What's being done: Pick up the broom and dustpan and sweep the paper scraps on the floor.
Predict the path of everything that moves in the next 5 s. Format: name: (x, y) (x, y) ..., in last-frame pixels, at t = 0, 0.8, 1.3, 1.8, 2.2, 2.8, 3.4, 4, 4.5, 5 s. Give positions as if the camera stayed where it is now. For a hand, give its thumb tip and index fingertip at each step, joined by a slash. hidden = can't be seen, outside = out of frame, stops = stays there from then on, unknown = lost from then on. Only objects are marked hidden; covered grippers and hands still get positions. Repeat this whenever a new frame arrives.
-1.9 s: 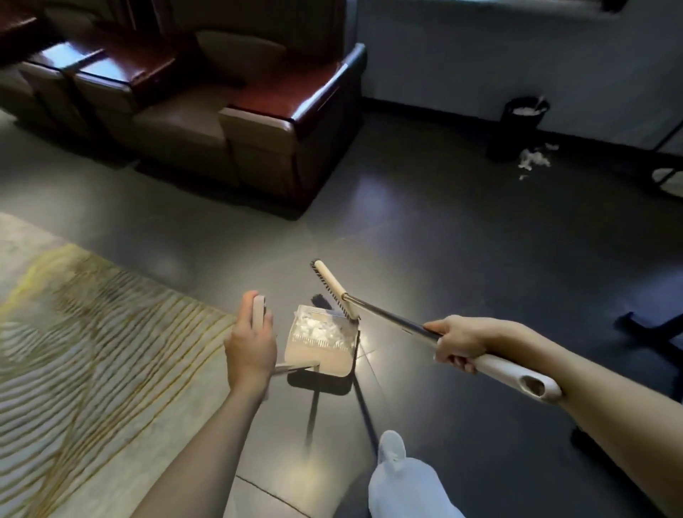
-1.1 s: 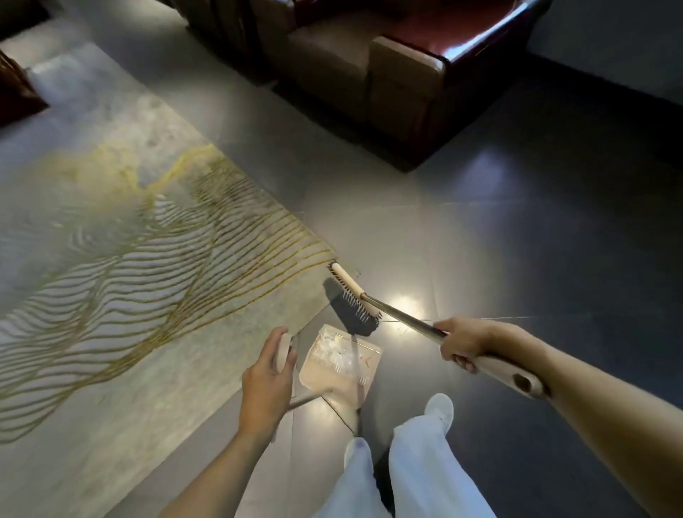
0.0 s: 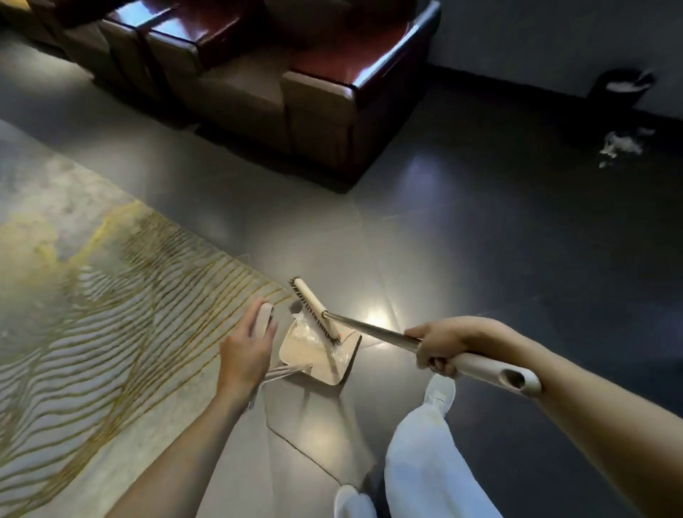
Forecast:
broom with metal shaft and white grip: (390, 336) (648, 118) outside outside outside outside outside outside outside outside
beige long-handled dustpan: (318, 350) (596, 101) outside outside outside stops
bunch of white paper scraps: (316, 329) (599, 92) outside outside outside outside outside outside outside outside
pile of torn white paper strips: (620, 145) (620, 145) (620, 145) (620, 145) (620, 145) (671, 109) outside outside outside outside
left hand: (274, 322)/(268, 304) (573, 63)/(574, 51) outside outside outside outside outside outside stops
right hand: (426, 363)/(405, 350) (665, 130)/(657, 127) outside outside outside outside outside outside outside outside

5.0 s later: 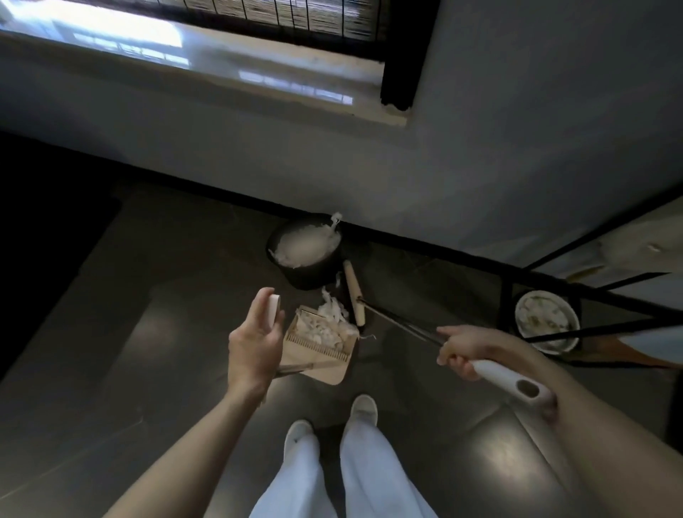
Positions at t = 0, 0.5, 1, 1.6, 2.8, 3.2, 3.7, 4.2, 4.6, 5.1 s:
broom with metal shaft and white grip: (414, 330) (373, 318) (346, 406) (327, 504) outside outside outside outside outside outside
beige long-handled dustpan: (318, 348) (289, 355) (252, 399) (184, 473) outside outside outside outside outside outside
bunch of white paper scraps: (318, 330) (305, 342) (306, 340) (293, 335) (217, 264) (261, 215) (281, 226) (287, 230) stops
pile of torn white paper strips: (336, 317) (330, 317) (276, 369) (230, 415) outside outside outside (30, 338) (36, 347) (31, 365)
left hand: (280, 312)/(274, 291) (249, 328)/(245, 309) (233, 343)/(231, 327) (139, 439)/(129, 421) outside outside outside outside/(12, 369) outside/(42, 407) outside/(46, 429)
right hand: (445, 362)/(435, 330) (386, 355)/(386, 323) (363, 466)/(364, 417) outside/(362, 510) outside outside outside outside outside outside

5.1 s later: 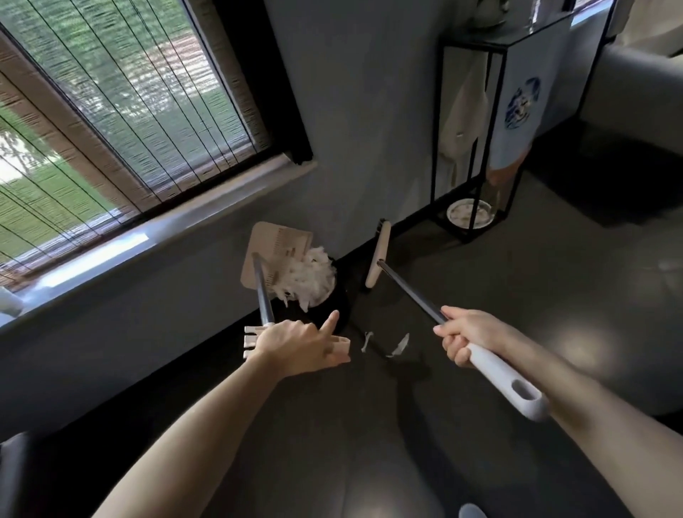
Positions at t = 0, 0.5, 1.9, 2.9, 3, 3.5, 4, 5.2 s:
broom with metal shaft and white grip: (424, 304) (433, 323) (444, 328) (428, 316) (425, 310) (410, 243) (404, 269) (411, 328)
beige long-handled dustpan: (275, 257) (309, 270) (292, 271) (382, 408) (385, 392) (368, 298) (363, 278) (326, 363)
bunch of white paper scraps: (305, 277) (320, 287) stops
pile of torn white paper strips: (308, 279) (324, 290) (344, 292) hidden hidden hidden hidden hidden
left hand: (349, 355)/(339, 302) (377, 390)/(367, 338) (334, 308)/(309, 271) (318, 358)/(299, 332) (323, 353)/(306, 331) (332, 298)/(316, 278) (317, 286)/(305, 263) (289, 358)/(278, 334)
right hand: (436, 329)/(437, 305) (447, 348)/(447, 323) (463, 356)/(458, 329) (445, 330)/(441, 315) (442, 324)/(438, 310) (426, 254)/(421, 244) (428, 276)/(410, 270) (434, 343)/(425, 326)

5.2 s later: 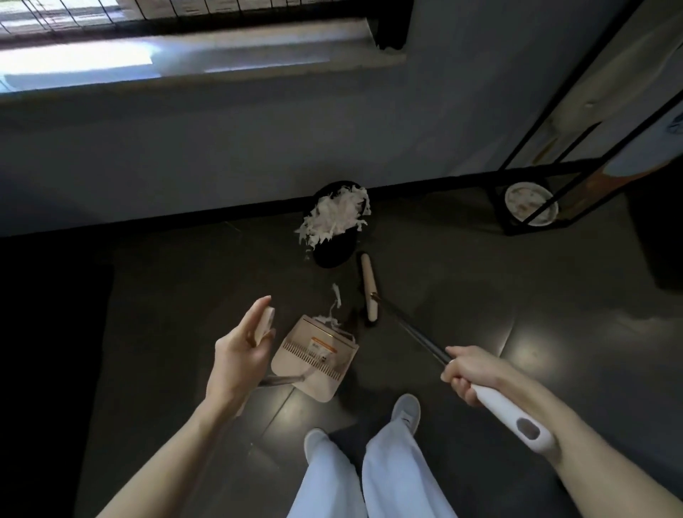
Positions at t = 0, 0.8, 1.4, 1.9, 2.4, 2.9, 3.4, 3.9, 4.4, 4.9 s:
broom with metal shaft and white grip: (427, 344) (374, 355) (283, 270) (245, 212) (205, 190) (234, 129) (187, 148) (203, 146) (161, 157) (191, 170)
beige long-handled dustpan: (315, 358) (313, 347) (227, 297) (164, 223) (119, 180) (139, 128) (135, 105) (114, 93) (112, 110) (122, 113)
left hand: (272, 330)/(269, 296) (271, 297)/(266, 268) (179, 263)/(170, 232) (133, 189)/(123, 153) (109, 148)/(116, 122) (136, 109)/(140, 80) (144, 79)/(160, 75) (125, 70)/(135, 59) (135, 78)/(132, 69) (142, 95)/(143, 80)
right hand: (448, 380)/(442, 347) (402, 391)/(390, 362) (300, 299)/(297, 265) (247, 232)/(259, 219) (191, 207)/(211, 207) (230, 145)/(225, 142) (182, 165)/(169, 158) (186, 149)/(209, 155) (145, 168)/(173, 168) (158, 178)/(198, 184)

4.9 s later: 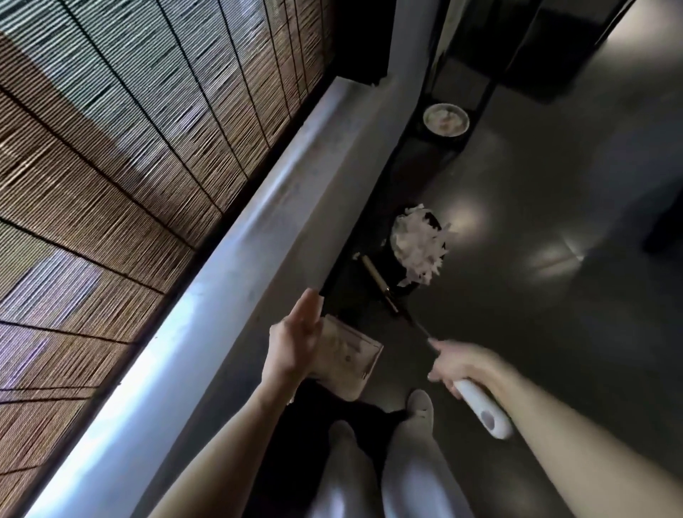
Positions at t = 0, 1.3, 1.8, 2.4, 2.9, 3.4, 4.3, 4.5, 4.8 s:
broom with metal shaft and white grip: (419, 329) (410, 332) (410, 360) (424, 359) (421, 396) (389, 406) (447, 380) (413, 386) (421, 430)
beige long-handled dustpan: (344, 358) (350, 345) (352, 393) (367, 402) (363, 401) (366, 407) (406, 445) (382, 427) (370, 430)
left hand: (317, 321)/(324, 303) (301, 321)/(296, 290) (312, 344)/(308, 313) (315, 348)/(319, 328) (318, 348)/(309, 306) (323, 349)/(324, 314) (324, 391)/(332, 380) (314, 382)/(313, 363) (310, 368)/(310, 353)
right hand: (428, 368)/(431, 334) (432, 356)/(419, 339) (430, 406)/(420, 357) (451, 393)/(427, 351) (459, 436)/(425, 395) (420, 454)/(393, 404) (472, 418)/(450, 392) (435, 427)/(419, 404) (462, 484)/(433, 461)

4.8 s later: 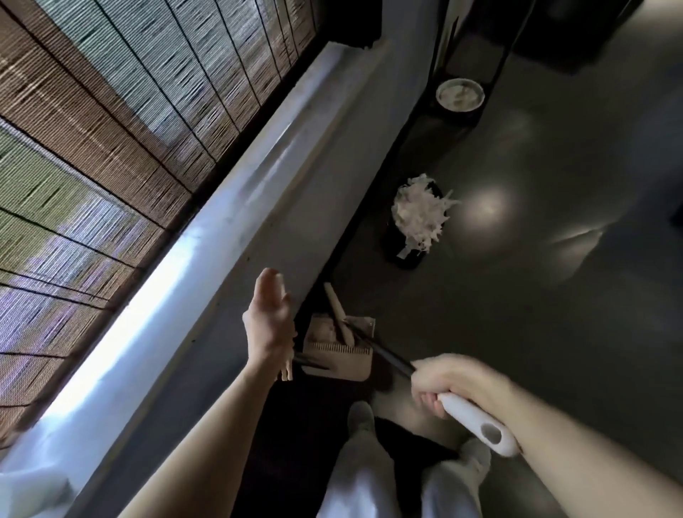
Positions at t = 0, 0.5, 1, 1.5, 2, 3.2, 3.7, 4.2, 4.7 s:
broom with metal shaft and white grip: (393, 359) (511, 360) (559, 371) (467, 369) (563, 366) outside (620, 41) (546, 24) (490, 44)
beige long-handled dustpan: (338, 348) (426, 366) (487, 430) (432, 392) (490, 394) outside (641, 65) (597, 43) (563, 30)
left hand: (287, 293)/(284, 277) (378, 318)/(377, 305) (412, 391)/(407, 373) (343, 338)/(349, 322) (434, 346)/(440, 326) (656, 100)/(662, 75) (603, 68)/(595, 50) (584, 52)/(571, 53) (555, 42)/(545, 44)
right hand: (424, 401)/(404, 389) (569, 414)/(522, 361) (616, 415)/(569, 386) (518, 395)/(474, 366) (628, 403)/(569, 356) outside (651, 33)/(622, 44) (568, 10)/(546, 27) (508, 30)/(489, 49)

